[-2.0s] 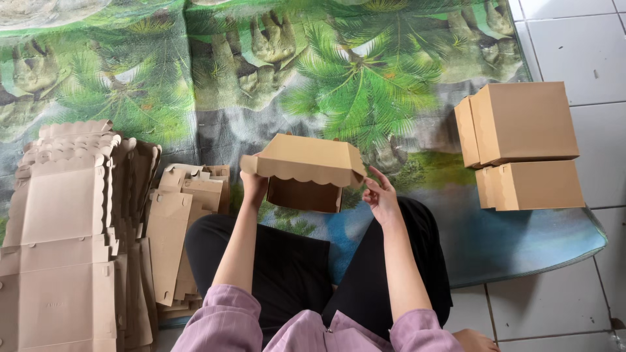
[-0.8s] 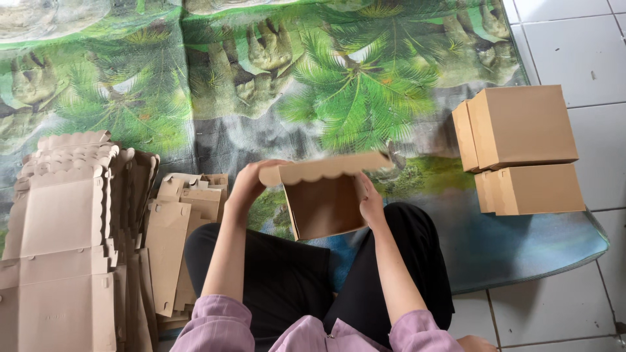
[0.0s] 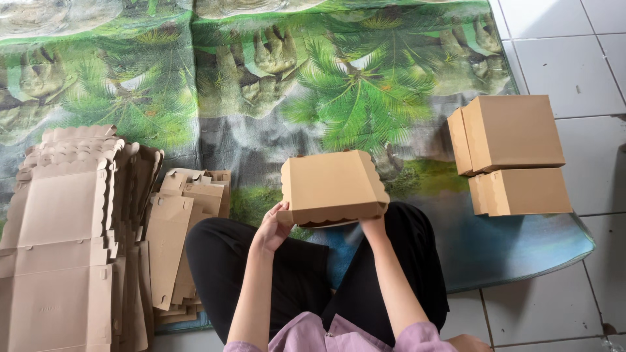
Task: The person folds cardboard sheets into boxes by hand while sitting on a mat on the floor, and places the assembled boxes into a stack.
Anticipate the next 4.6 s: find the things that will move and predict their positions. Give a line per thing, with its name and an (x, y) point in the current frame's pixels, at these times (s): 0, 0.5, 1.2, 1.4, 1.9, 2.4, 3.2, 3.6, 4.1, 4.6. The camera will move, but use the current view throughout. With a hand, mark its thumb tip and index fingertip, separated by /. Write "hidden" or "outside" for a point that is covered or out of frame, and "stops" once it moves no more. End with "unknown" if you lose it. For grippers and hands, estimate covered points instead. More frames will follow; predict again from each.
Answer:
brown cardboard box with scalloped lid: (332, 190) (302, 184) (301, 201) (298, 201) (295, 202) (296, 189) (297, 184) (302, 180) (310, 182) (309, 185)
left hand: (286, 203)/(290, 202) (312, 222)/(310, 223) (311, 255)/(319, 274) (319, 272)/(304, 263) (310, 251)/(296, 247) (306, 232)/(287, 230) (297, 230)/(301, 225) (302, 220)/(302, 217) (308, 221)/(312, 221) (308, 226)/(307, 229)
right hand: (352, 212)/(350, 192) (333, 244)/(335, 228) (326, 247)/(329, 238) (321, 248)/(320, 237) (308, 249)/(307, 245) (301, 240)/(303, 238) (317, 231)/(317, 228) (328, 219)/(328, 216) (342, 215)/(343, 211) (334, 221)/(337, 218)

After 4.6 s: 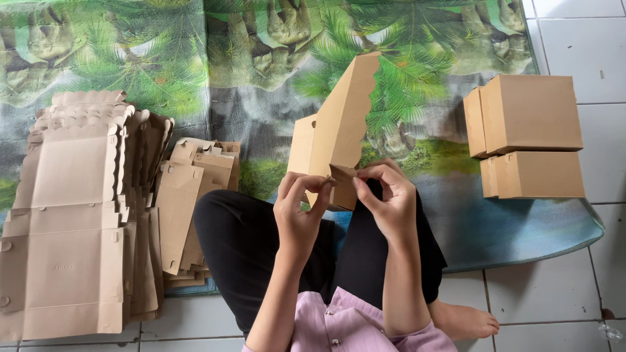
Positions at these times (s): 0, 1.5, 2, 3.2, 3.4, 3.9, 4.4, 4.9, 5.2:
brown cardboard box with scalloped lid: (331, 140) (323, 143) (324, 138) (324, 142) (320, 144) (318, 144) (325, 145) stops
left hand: (327, 182)/(327, 184) (333, 192)/(324, 191) (333, 189)/(326, 175) (332, 196)/(315, 157) (325, 192)/(308, 156) (329, 192)/(308, 180) (312, 187)/(314, 183) (317, 187)/(315, 184) (329, 196)/(321, 190)
right hand: (353, 178)/(356, 176) (341, 185)/(341, 188) (344, 177)/(343, 179) (329, 190)/(330, 186) (323, 192)/(325, 187) (334, 179)/(335, 180) (328, 180)/(325, 180) (333, 186)/(332, 191) (341, 179)/(343, 194)

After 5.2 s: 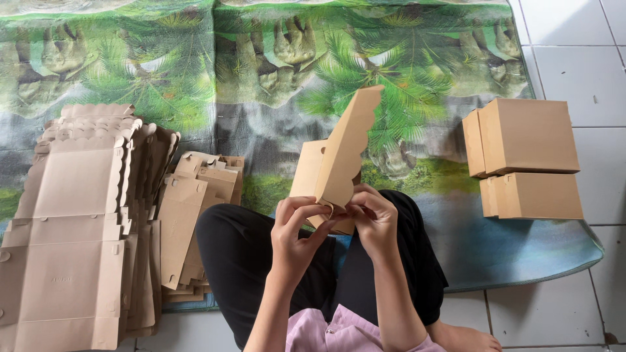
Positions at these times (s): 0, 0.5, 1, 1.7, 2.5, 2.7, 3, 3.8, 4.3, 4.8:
brown cardboard box with scalloped lid: (333, 164) (327, 170) (330, 169) (329, 170) (332, 170) (344, 173) (338, 169) (307, 164) (311, 170) (306, 169)
left hand: (334, 216)/(326, 209) (318, 203)/(316, 203) (323, 201)/(320, 197) (332, 204)/(320, 198) (325, 198)/(324, 199) (328, 194)/(323, 186) (318, 186)/(307, 177) (330, 203)/(307, 147) (330, 212)/(296, 162) (318, 213)/(294, 166)
right hand: (346, 199)/(347, 213) (335, 205)/(334, 205) (334, 198)/(335, 204) (332, 200)/(334, 199) (336, 195)/(334, 195) (340, 188)/(339, 190) (329, 182)/(327, 183) (322, 192)/(326, 192) (321, 198)/(324, 192) (322, 225)/(321, 217)

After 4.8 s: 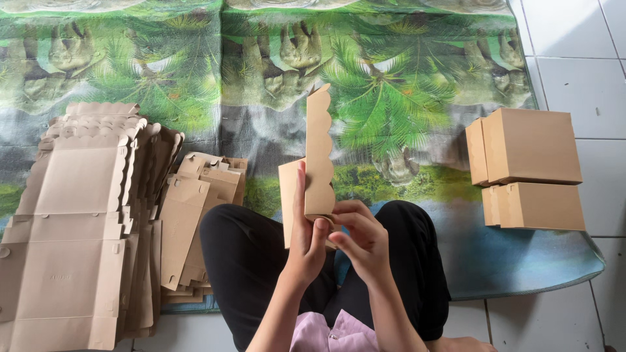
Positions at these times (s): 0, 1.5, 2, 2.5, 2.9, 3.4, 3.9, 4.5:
brown cardboard box with scalloped lid: (313, 174) (326, 187) (323, 187) (323, 185) (325, 185) (321, 204) (331, 207) (356, 207)
left hand: (324, 219)/(302, 171) (324, 223)/(320, 178) (316, 219)/(313, 179) (338, 232)/(329, 187) (343, 225)/(322, 193) (284, 216)/(282, 198) (275, 202)/(278, 188) (301, 167)/(285, 141)
right hand: (328, 231)/(327, 223) (328, 220)/(332, 230) (320, 229)/(328, 229) (339, 212)/(341, 218) (343, 212)/(351, 219) (378, 206)/(386, 190) (405, 201)/(419, 185) (408, 208)/(411, 198)

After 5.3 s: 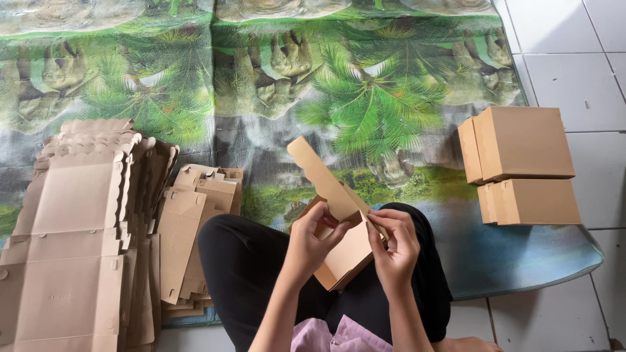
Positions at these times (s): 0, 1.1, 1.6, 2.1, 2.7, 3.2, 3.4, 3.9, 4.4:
brown cardboard box with scalloped lid: (338, 217) (331, 213) stops
left hand: (349, 224)/(336, 226) (362, 225)/(358, 228) (359, 223)/(356, 229) (352, 224)/(347, 226) (346, 225)/(340, 231) (350, 224)/(344, 231) (347, 224)/(341, 230) (349, 222)/(345, 228) (352, 226)/(347, 227)
right hand: (370, 225)/(371, 218) (375, 222)/(376, 224) (371, 224)/(370, 223) (360, 226)/(366, 227) stops

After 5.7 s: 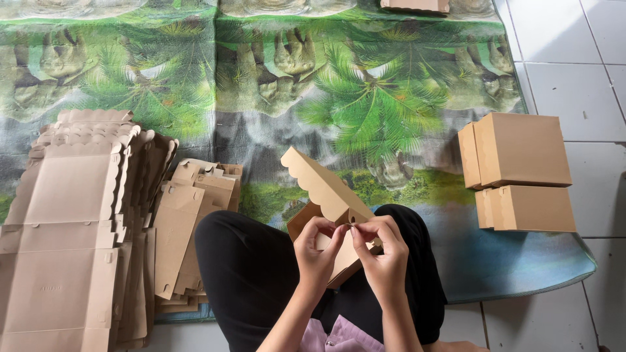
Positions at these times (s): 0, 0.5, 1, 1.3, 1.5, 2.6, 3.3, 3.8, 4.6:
left hand: (345, 225)/(337, 232) (347, 226)/(339, 232) (343, 224)/(341, 226) (343, 224)/(339, 224) (345, 225)/(341, 225) (337, 220)/(337, 215) (327, 216)/(327, 216) (326, 214)/(329, 214) (335, 218)/(332, 227)
right hand: (355, 229)/(356, 231) (356, 227)/(357, 230) (355, 229)/(355, 223) (357, 226)/(355, 223) (355, 227)/(354, 224) (343, 221)/(344, 220) (337, 230)/(334, 220) (332, 240)/(337, 216) (337, 236)/(350, 211)

